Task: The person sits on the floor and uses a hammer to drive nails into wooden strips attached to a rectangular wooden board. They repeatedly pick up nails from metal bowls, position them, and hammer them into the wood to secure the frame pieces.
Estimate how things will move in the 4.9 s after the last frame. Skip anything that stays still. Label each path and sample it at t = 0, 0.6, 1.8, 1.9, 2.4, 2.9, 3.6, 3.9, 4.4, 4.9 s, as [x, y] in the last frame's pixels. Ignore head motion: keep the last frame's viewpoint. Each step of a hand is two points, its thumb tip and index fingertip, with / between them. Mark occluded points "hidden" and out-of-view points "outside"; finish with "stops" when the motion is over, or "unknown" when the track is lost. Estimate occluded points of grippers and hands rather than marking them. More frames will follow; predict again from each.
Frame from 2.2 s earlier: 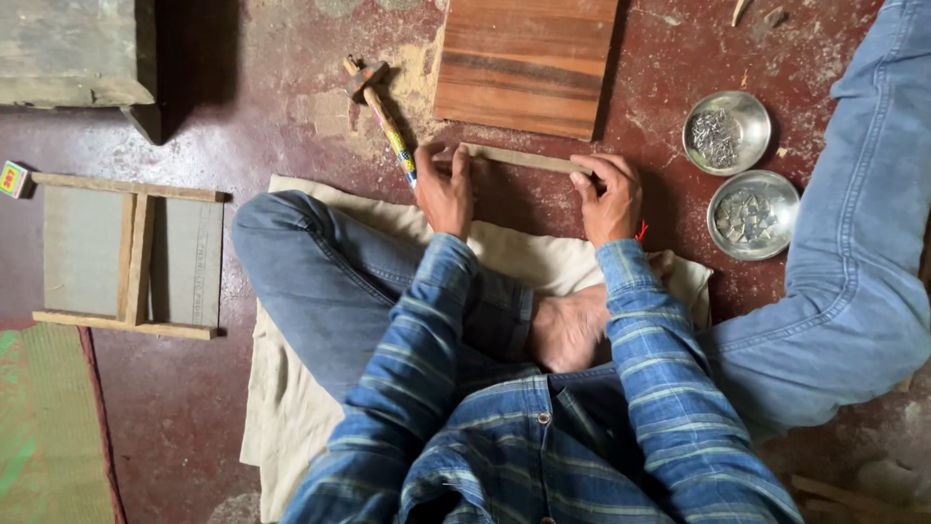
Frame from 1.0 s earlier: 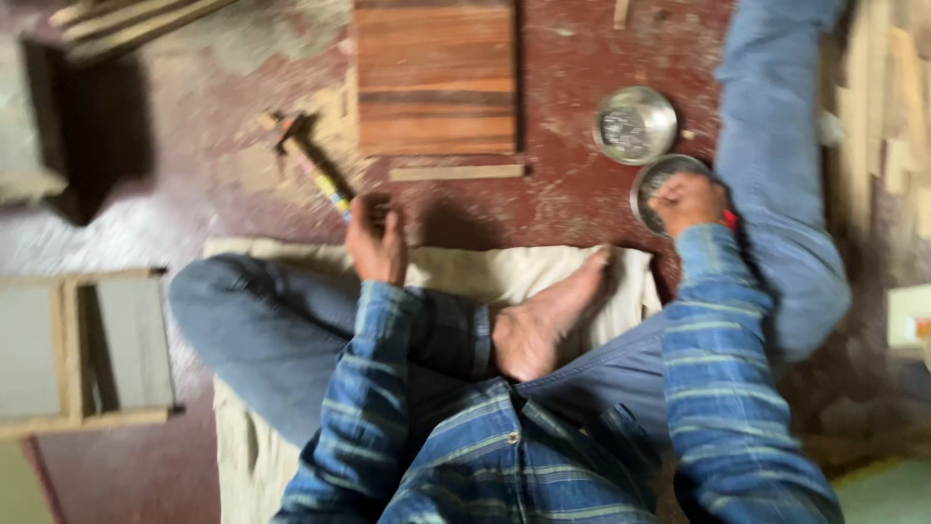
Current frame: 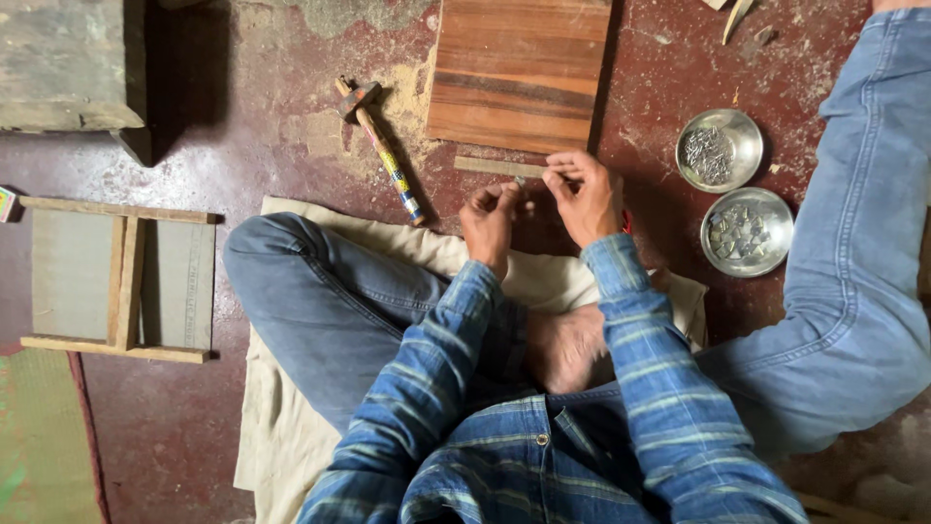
short wooden strip: [515, 169] [514, 161] [523, 169] [522, 169] [517, 204] [531, 173] [518, 167] stops
left hand: [513, 184]/[519, 188] [514, 171]/[519, 180] [514, 171]/[521, 184] [515, 171]/[519, 181] [508, 204]/[513, 219] [523, 181]/[515, 186] [521, 170]/[529, 183] stops
right hand: [542, 174]/[547, 159] [530, 167]/[542, 163] [695, 151]/[709, 144] [702, 151]/[711, 147] [712, 188]/[718, 191] [650, 180]/[651, 172] [539, 158]/[542, 155] [540, 157]/[543, 152] [616, 164]/[618, 154] [538, 162]/[540, 158]

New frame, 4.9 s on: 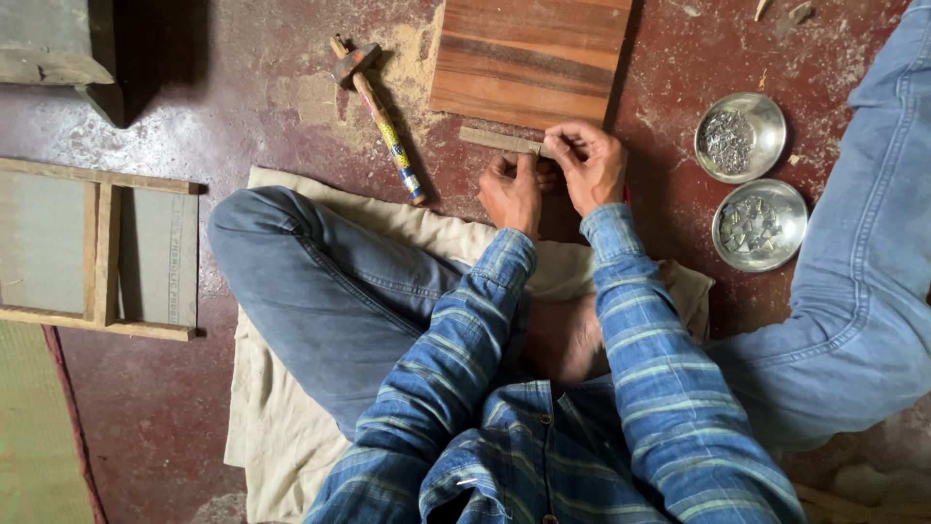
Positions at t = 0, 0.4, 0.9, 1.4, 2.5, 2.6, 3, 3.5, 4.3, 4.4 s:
hammer with wooden handle: [378, 118] [378, 118] [378, 118] [378, 118] [378, 118] [378, 118] [378, 118] [378, 118] [403, 122] [464, 146]
left hand: [528, 148]/[533, 159] [528, 147]/[534, 160] [528, 149]/[534, 161] [527, 149]/[532, 160] [525, 152]/[531, 165] [523, 153]/[531, 165] [523, 154]/[532, 167] [522, 158]/[532, 169] [424, 171]/[412, 160] [470, 218]/[448, 194]

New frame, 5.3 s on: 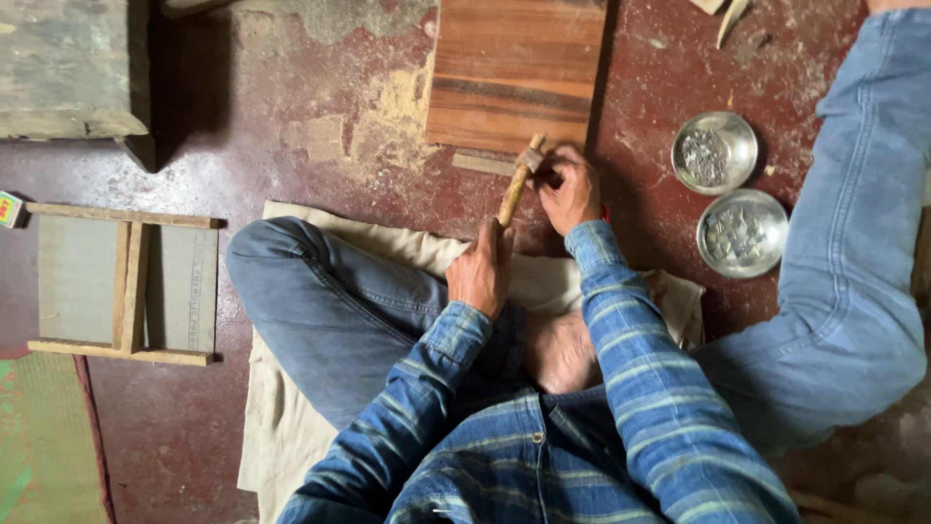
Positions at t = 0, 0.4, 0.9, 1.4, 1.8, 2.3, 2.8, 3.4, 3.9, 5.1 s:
hammer with wooden handle: [514, 194] [513, 190] [516, 196] [502, 189] [504, 188] [528, 196] [513, 194] [516, 203] [449, 176] [405, 189]
left hand: [513, 237]/[497, 227] [507, 232]/[494, 221] [509, 232]/[497, 229] [499, 229]/[487, 223] [500, 226]/[489, 221] [511, 239]/[498, 220] [507, 239]/[494, 228] [507, 234]/[494, 226] [458, 221]/[456, 225] [514, 173]/[526, 186]
right hand: [534, 179]/[541, 171] [537, 177]/[544, 171] [530, 180]/[543, 175] [548, 176]/[550, 161] [534, 185]/[545, 162] [542, 186]/[555, 161] [540, 187]/[560, 161] [545, 189]/[562, 160] [540, 188]/[548, 166] [536, 186]/[534, 166]

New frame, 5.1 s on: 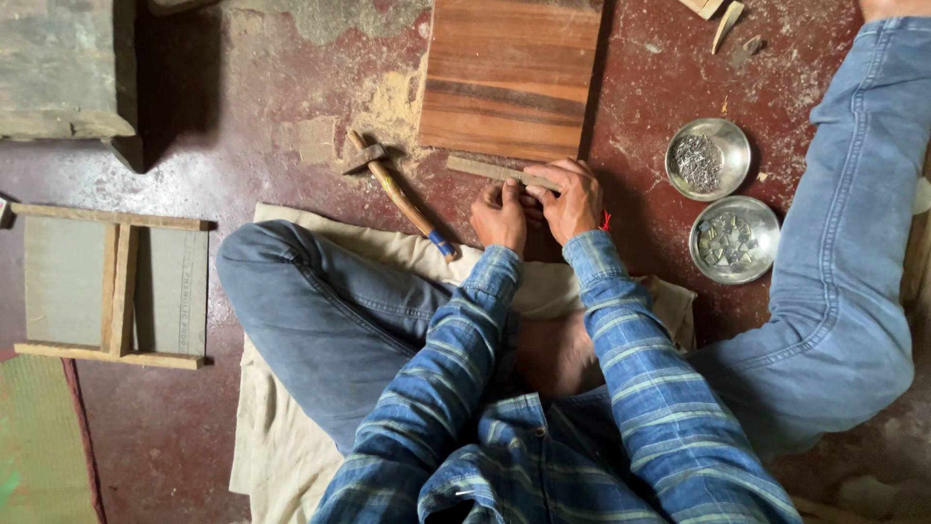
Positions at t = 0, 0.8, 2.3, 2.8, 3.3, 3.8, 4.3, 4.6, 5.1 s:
left hand: [509, 179]/[520, 192] [512, 178]/[522, 189] [445, 218]/[448, 215] [421, 219]/[421, 214] [424, 218]/[421, 209] [503, 203]/[500, 201] [509, 194]/[505, 191] stops
right hand: [530, 192]/[529, 172] [533, 193]/[531, 173] [712, 172]/[735, 158] [722, 159]/[721, 147] [582, 180]/[584, 165] [518, 180]/[521, 173] stops

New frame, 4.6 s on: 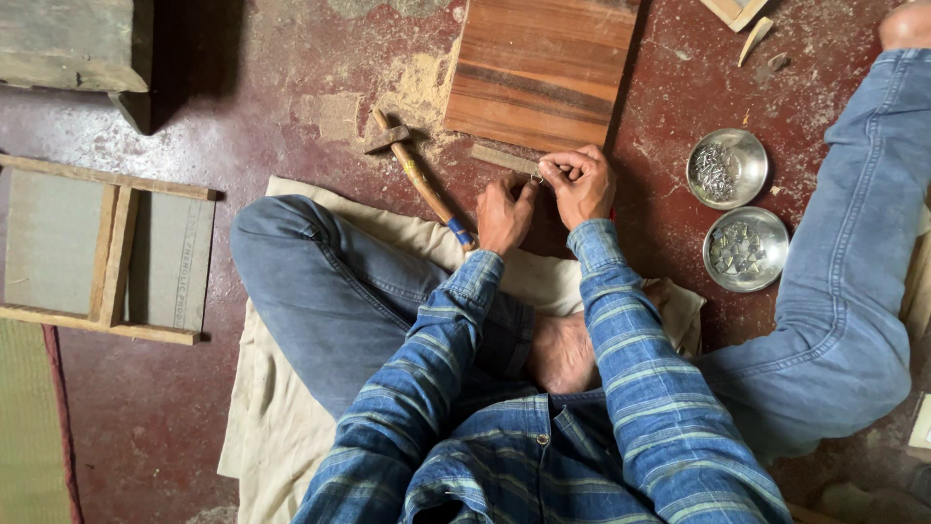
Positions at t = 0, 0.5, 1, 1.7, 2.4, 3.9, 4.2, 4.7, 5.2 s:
hammer with wooden handle: [422, 179] [422, 179] [422, 179] [422, 179] [422, 179] [528, 190] [530, 179] [547, 192] [532, 191]
left hand: [533, 182]/[528, 179] [533, 182]/[528, 180] [534, 181]/[527, 180] [531, 182]/[524, 180] [526, 185]/[521, 182] [518, 228]/[501, 196] [517, 225]/[500, 195] [531, 240]/[514, 203] [519, 229]/[504, 191]
right hand: [542, 168]/[547, 162] [542, 167]/[546, 162] [542, 166]/[546, 162] [536, 169]/[543, 164] [531, 177]/[536, 170] [544, 172]/[552, 167] [551, 172]/[555, 166] [559, 183]/[565, 177] [565, 180]/[575, 173]

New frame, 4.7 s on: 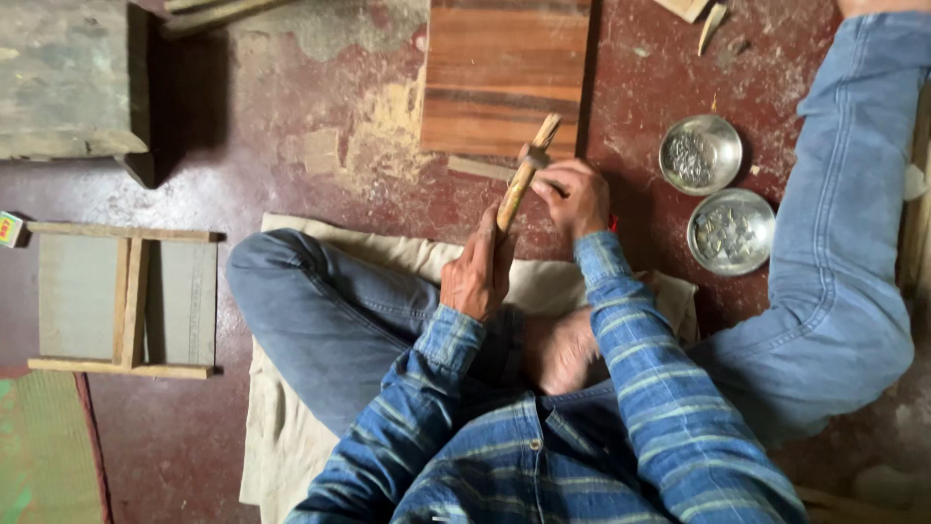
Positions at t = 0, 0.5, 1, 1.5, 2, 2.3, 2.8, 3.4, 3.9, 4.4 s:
hammer with wooden handle: [515, 192] [505, 194] [503, 187] [505, 197] [488, 199] [377, 172] [357, 162] stops
short wooden strip: [508, 173] [519, 175] [507, 152] [512, 168] [516, 175] [518, 177] [518, 177] [516, 171] stops
reddish-brown wooden board: [506, 76] [506, 76] [506, 76] [506, 76] [506, 76] [506, 76] [518, 61] [533, 75] stops
left hand: [510, 241]/[489, 207] [500, 232]/[482, 197] [499, 243]/[484, 209] [501, 238]/[487, 225] [494, 231]/[478, 213] [380, 172]/[400, 187] [436, 134]/[433, 124] [435, 138]/[433, 122] [440, 142]/[435, 121] [436, 161]/[436, 127]
right hand: [537, 184]/[543, 177] [543, 180]/[553, 173] [545, 178]/[555, 171] [547, 179]/[557, 170] [547, 184]/[552, 172] [584, 181]/[588, 167] [592, 168]/[599, 142] [571, 199]/[594, 160] stops

